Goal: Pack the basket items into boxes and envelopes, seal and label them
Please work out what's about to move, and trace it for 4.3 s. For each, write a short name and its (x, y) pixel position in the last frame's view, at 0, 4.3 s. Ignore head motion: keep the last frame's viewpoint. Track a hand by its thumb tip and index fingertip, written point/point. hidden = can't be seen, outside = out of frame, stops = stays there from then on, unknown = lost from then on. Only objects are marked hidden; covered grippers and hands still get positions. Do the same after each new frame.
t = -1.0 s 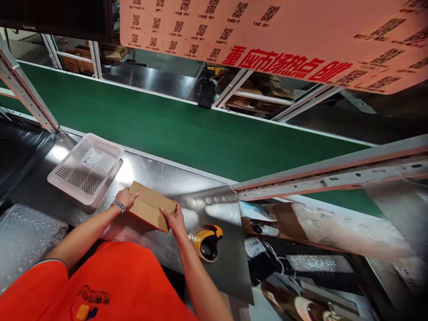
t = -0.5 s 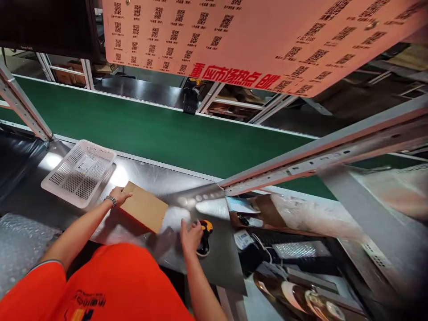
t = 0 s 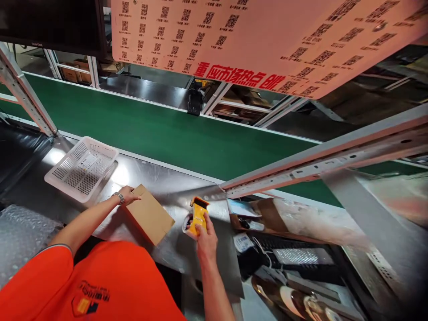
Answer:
brown cardboard box: (147, 217) (154, 208)
yellow tape dispenser: (196, 218) (194, 230)
left hand: (141, 200)/(137, 197) (129, 194)/(129, 213)
right hand: (196, 221)/(204, 213) (171, 209)/(172, 205)

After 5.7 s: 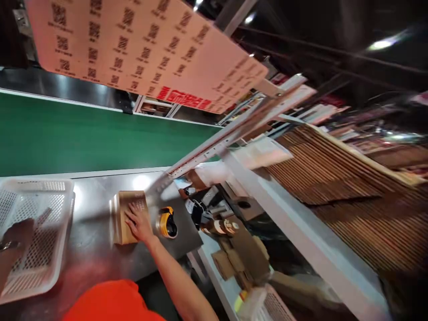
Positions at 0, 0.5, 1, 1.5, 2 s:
white shipping label: hidden (134, 275) (174, 268) (201, 287) (222, 311)
right hand: (125, 221)/(123, 213) (127, 263)/(120, 258) (174, 266)/(160, 260) (201, 302)/(186, 291) outside/(201, 314)

